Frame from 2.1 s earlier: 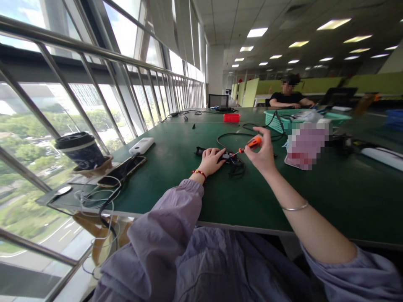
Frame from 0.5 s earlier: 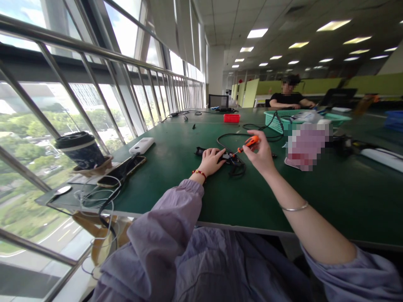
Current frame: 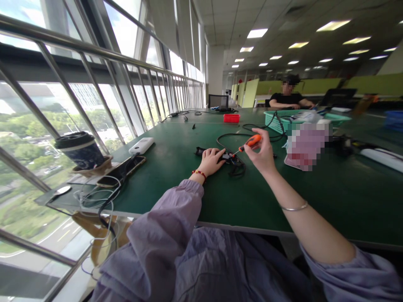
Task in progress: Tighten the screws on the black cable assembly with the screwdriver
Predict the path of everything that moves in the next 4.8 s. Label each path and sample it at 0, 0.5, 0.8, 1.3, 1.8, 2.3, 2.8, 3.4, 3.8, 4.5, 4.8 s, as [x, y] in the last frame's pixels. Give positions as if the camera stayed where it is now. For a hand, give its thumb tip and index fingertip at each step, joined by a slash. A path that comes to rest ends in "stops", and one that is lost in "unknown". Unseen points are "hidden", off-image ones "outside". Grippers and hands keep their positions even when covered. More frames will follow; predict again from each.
right hand: [244, 146]/[250, 133] [248, 142]/[249, 139] [243, 144]/[248, 140] [247, 142]/[247, 145] [244, 145]/[243, 146] [244, 145]/[247, 136] [244, 145]/[247, 137] [246, 145]/[247, 138] [245, 146]/[247, 134] [245, 143]/[251, 135] [245, 147]/[246, 138]

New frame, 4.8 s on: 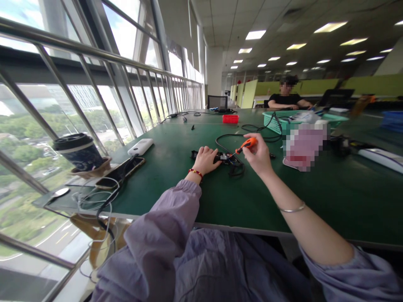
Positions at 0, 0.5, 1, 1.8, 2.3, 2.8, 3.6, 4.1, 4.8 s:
orange-handled screwdriver: [243, 147] [234, 157] [229, 162] [228, 163] [241, 149] [242, 151] [245, 154] [245, 154] [240, 152]
black cable assembly: [215, 157] [204, 157] [170, 155] [151, 153] [177, 145] [224, 156] [226, 157] [226, 156] [221, 157]
left hand: [222, 162]/[219, 151] [205, 161]/[201, 160] [174, 158]/[169, 162] [148, 156]/[146, 150] [177, 150]/[179, 143] [219, 157]/[220, 150] [160, 160]/[168, 153] [166, 162]/[169, 161] [235, 170]/[236, 173]
right hand: [243, 148]/[244, 139] [229, 156]/[228, 159] [224, 162]/[224, 164] [224, 164]/[223, 164] [235, 155]/[234, 148] [237, 158]/[235, 148] [241, 163]/[239, 152] [241, 162]/[239, 152] [239, 164]/[234, 151]

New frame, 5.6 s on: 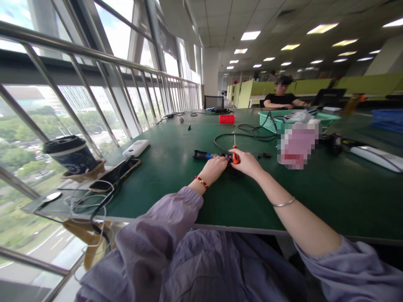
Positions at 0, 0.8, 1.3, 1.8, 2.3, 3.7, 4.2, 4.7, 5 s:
orange-handled screwdriver: [235, 153] [233, 153] [234, 153] [234, 153] [247, 146] [241, 150] [240, 151] [241, 151] [242, 146]
left hand: [223, 165]/[223, 167] [219, 157]/[221, 158] [220, 158]/[222, 159] [225, 163]/[228, 165] [222, 166]/[218, 154] stops
right hand: [232, 164]/[229, 152] [226, 161]/[227, 152] [228, 156]/[228, 152] [228, 156]/[228, 152] [249, 137]/[241, 143] [243, 141]/[242, 149] [239, 143]/[241, 142] [238, 142]/[240, 141] [239, 144]/[244, 133]

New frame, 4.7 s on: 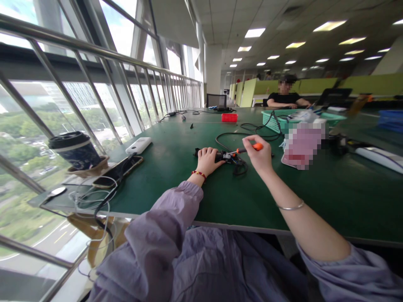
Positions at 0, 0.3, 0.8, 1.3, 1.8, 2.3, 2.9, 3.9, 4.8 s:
right hand: [243, 141]/[245, 139] [243, 143]/[249, 131] [242, 142]/[244, 140] [242, 143]/[243, 142] [242, 144]/[244, 139] [240, 145]/[246, 134] [240, 144]/[245, 137] [242, 142]/[242, 144] [241, 143]/[243, 138]

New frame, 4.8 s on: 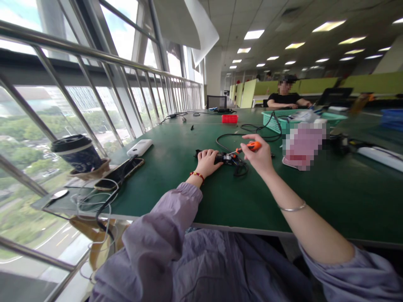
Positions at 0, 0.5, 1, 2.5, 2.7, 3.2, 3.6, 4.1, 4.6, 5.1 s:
orange-handled screwdriver: [244, 148] [242, 143] [239, 141] [244, 149] [243, 146] [241, 141] [246, 149] stops
right hand: [240, 144]/[243, 139] [240, 145]/[247, 134] [238, 147]/[250, 127] [240, 144]/[246, 137] [240, 146]/[245, 133] [240, 146]/[249, 129] [242, 145]/[243, 139] [242, 144]/[247, 137] [240, 147]/[241, 139] [239, 148]/[242, 136]

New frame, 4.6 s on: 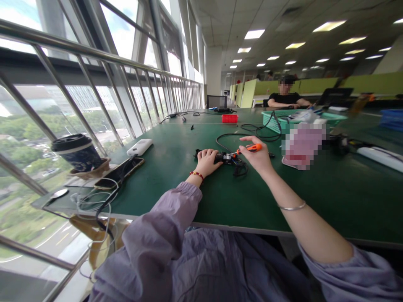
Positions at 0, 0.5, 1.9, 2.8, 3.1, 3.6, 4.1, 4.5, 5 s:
orange-handled screwdriver: [245, 150] [244, 150] [246, 150] [244, 149] [243, 144] [241, 141] [245, 148] [240, 142] [244, 144]
right hand: [239, 147]/[241, 139] [239, 148]/[242, 136] [241, 144]/[242, 145] [237, 146]/[243, 138] [238, 147]/[245, 133] [239, 146]/[248, 132] [238, 147]/[244, 135] [238, 148]/[246, 132] [240, 147]/[247, 132]

